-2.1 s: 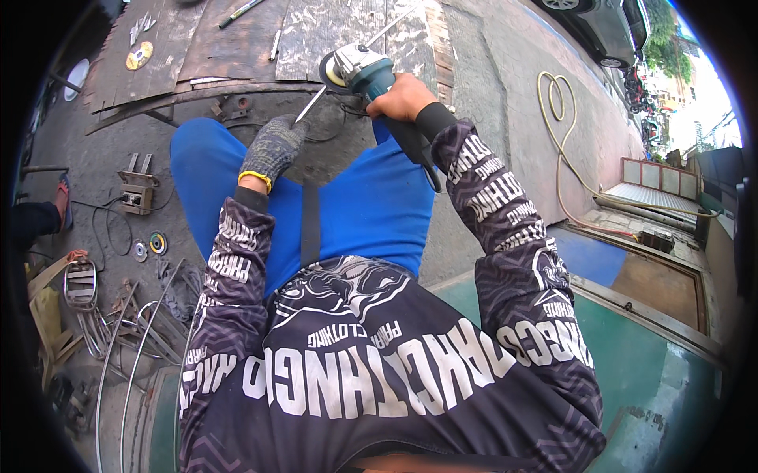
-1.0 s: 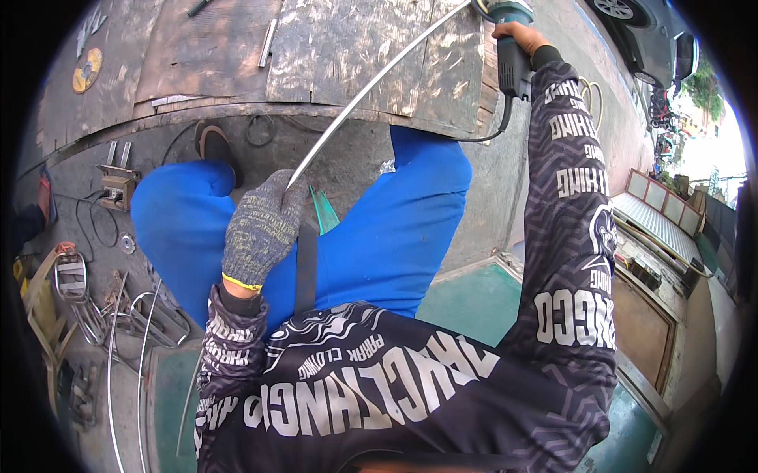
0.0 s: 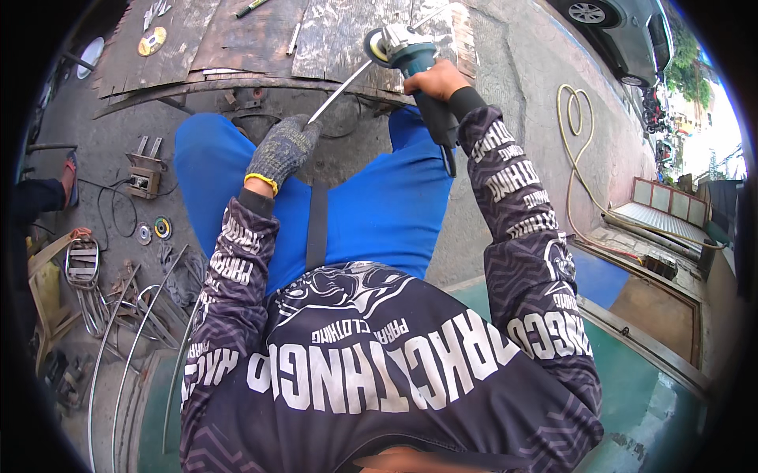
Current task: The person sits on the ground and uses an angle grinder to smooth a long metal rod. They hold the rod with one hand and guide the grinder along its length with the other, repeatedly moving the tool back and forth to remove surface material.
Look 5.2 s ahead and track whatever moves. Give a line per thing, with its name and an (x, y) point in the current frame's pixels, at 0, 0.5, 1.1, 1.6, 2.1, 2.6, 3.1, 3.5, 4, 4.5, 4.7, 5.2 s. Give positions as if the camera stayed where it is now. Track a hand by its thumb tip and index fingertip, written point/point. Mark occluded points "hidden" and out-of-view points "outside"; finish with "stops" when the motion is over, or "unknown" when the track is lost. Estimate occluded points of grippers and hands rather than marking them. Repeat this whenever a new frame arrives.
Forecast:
teal angle grinder: (418, 65) (394, 80) (414, 67) (451, 44) (484, 34) (440, 61) (422, 83) (474, 44) (492, 20) (467, 32) (440, 51) (397, 81)
long metal rod: (315, 117) (317, 114) (314, 112) (314, 124) (319, 140) (321, 124) (325, 120) (327, 131) (329, 124) (324, 125) (323, 125) (318, 114)
left hand: (316, 123)/(306, 121) (318, 122)/(308, 121) (317, 119)/(307, 117) (319, 131)/(311, 127) (321, 152)/(313, 147) (320, 137)/(310, 131) (323, 135)/(313, 134) (330, 140)/(316, 138) (330, 134)/(318, 130) (325, 140)/(311, 136) (323, 139)/(310, 136) (320, 125)/(307, 123)
right hand: (407, 87)/(427, 82) (384, 107)/(405, 97) (401, 90)/(421, 87) (433, 60)/(450, 62) (469, 42)/(476, 47) (430, 83)/(445, 77) (415, 108)/(431, 90) (460, 60)/(476, 62) (477, 24)/(482, 30) (450, 46)/(465, 49) (429, 74)/(443, 71) (388, 106)/(409, 93)

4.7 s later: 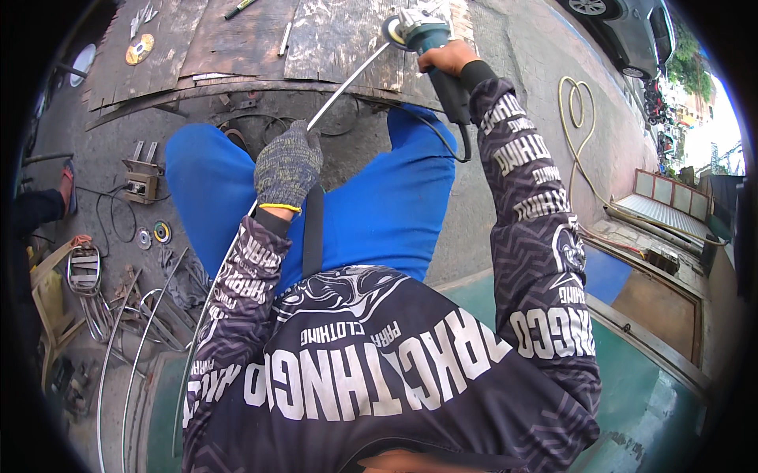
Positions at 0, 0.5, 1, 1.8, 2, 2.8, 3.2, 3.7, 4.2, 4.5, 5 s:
teal angle grinder: (431, 44) (388, 75) (428, 55) (492, 15) (489, 15) (402, 62) (394, 78) (452, 33) (486, 11) (476, 12) (420, 38)
long metal rod: (314, 122) (309, 111) (310, 116) (320, 136) (320, 130) (316, 109) (315, 106) (314, 119) (309, 140) (314, 134) (310, 111)
left hand: (314, 135)/(302, 133) (311, 122)/(299, 120) (314, 125)/(300, 129) (321, 147)/(314, 138) (322, 141)/(311, 137) (311, 118)/(303, 120) (311, 116)/(303, 116) (314, 127)/(304, 131) (309, 150)/(302, 148) (316, 142)/(306, 144) (308, 121)/(298, 123)
right hand: (420, 67)/(435, 63) (379, 101)/(400, 87) (416, 77)/(434, 72) (478, 18)/(481, 23) (475, 20)/(479, 26) (393, 87)/(411, 77) (386, 104)/(408, 88) (437, 51)/(455, 52) (466, 18)/(478, 24) (458, 21)/(470, 26) (409, 59)/(426, 57)

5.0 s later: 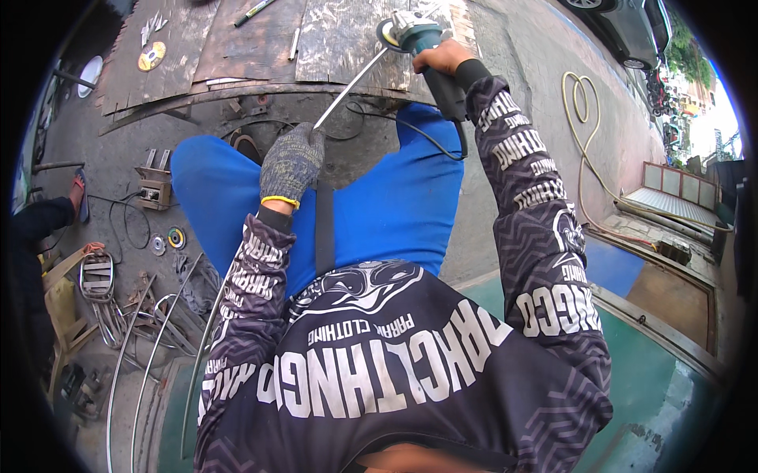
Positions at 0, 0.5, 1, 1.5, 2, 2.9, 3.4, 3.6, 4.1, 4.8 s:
teal angle grinder: (425, 45) (390, 66) (405, 63) (473, 28) (490, 11) (394, 64) (385, 71) (404, 63) (469, 29) (492, 17)
long metal rod: (320, 122) (319, 112) (320, 113) (318, 137) (320, 144) (310, 122) (315, 112) (315, 117) (320, 134) (323, 139)
left hand: (319, 132)/(309, 134) (316, 124)/(307, 122) (317, 123)/(308, 123) (320, 145)/(311, 142) (321, 153)/(312, 148) (315, 129)/(303, 126) (317, 121)/(305, 121) (317, 123)/(305, 124) (323, 140)/(311, 139) (327, 148)/(318, 145)
right hand: (415, 67)/(432, 63) (382, 96)/(400, 88) (397, 93)/(420, 80) (459, 42)/(474, 44) (471, 15)/(479, 21) (387, 93)/(407, 83) (378, 107)/(399, 92) (396, 92)/(417, 83) (452, 44)/(464, 46) (473, 23)/(485, 30)

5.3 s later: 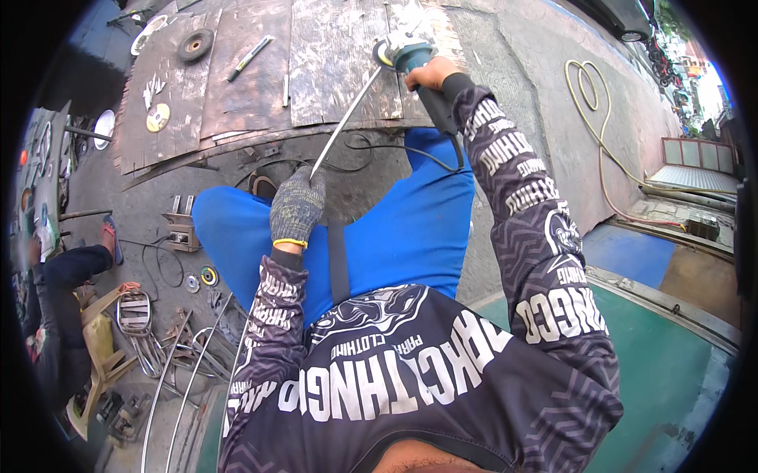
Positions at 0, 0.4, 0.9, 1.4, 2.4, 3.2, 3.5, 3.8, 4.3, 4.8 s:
teal angle grinder: (416, 63) (381, 80) (376, 120) (407, 91) (437, 19) (407, 55) (376, 90) (365, 98) (411, 53) (456, 21)
long metal rod: (316, 167) (313, 151) (321, 159) (322, 164) (313, 153) (313, 148) (312, 152) (311, 142) (311, 152) (317, 162)
left hand: (320, 172)/(313, 176) (317, 163)/(309, 168) (316, 171)/(310, 174) (322, 175)/(316, 177) (313, 161)/(307, 168) (317, 157)/(308, 162) (319, 157)/(309, 161) (314, 148)/(304, 151) (316, 158)/(307, 162) (320, 169)/(315, 170)
right hand: (409, 85)/(426, 81) (379, 112)/(398, 100) (371, 149)/(388, 122) (404, 117)/(418, 103) (428, 30)/(440, 35) (401, 79)/(418, 74) (375, 121)/(391, 107) (367, 129)/(382, 115) (403, 77)/(419, 71) (441, 30)/(449, 34)

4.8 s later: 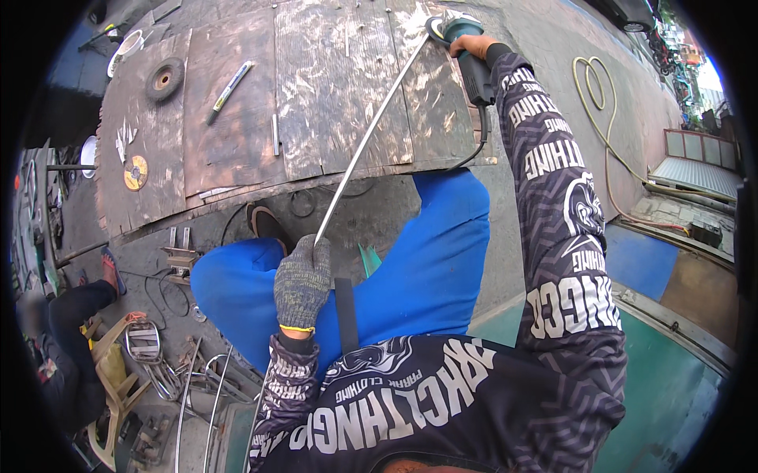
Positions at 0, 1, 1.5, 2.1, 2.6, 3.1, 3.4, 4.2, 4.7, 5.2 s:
teal angle grinder: (467, 39) (393, 113) (361, 163) (400, 104) (450, 65) (461, 37) (455, 45) (405, 127) (382, 170) (399, 141)
long metal rod: (320, 235) (314, 211) (313, 199) (314, 208) (319, 233) (319, 236) (323, 237) (327, 227) (323, 220) (320, 212)
left hand: (325, 246)/(319, 242) (317, 226)/(309, 220) (316, 216)/(308, 213) (319, 225)/(311, 217) (323, 244)/(319, 240) (322, 245)/(320, 246) (328, 254)/(319, 250) (329, 244)/(322, 240) (328, 234)/(319, 230) (323, 230)/(317, 224)
right hand: (449, 49)/(457, 54) (390, 148)/(412, 132) (367, 202)/(381, 178) (395, 139)/(417, 124) (439, 89)/(453, 84) (445, 51)/(458, 54) (446, 66)/(459, 58) (401, 160)/(425, 140) (386, 208)/(402, 179) (397, 175)/(415, 153)

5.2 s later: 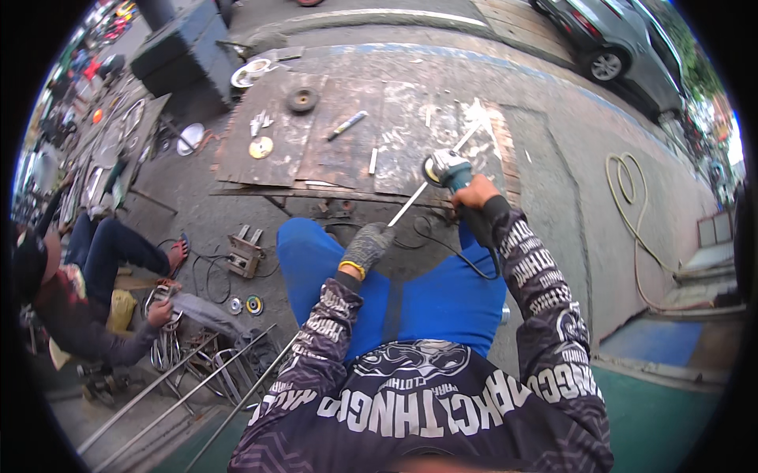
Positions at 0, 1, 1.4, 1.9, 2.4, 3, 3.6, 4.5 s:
teal angle grinder: (459, 181) (508, 124) (506, 129) (474, 160) (442, 201) (497, 147) (512, 127) (457, 188)
long metal rod: (394, 220) (393, 226) (393, 232) (394, 227) (393, 223) (395, 228) (392, 236) (397, 224)
right hand: (455, 203)/(469, 194) (498, 137)/(509, 139) (494, 141)/(507, 142) (470, 183)/(483, 178) (441, 226)/(456, 207) (490, 164)/(502, 162) (502, 137)/(510, 142) (454, 210)/(472, 200)

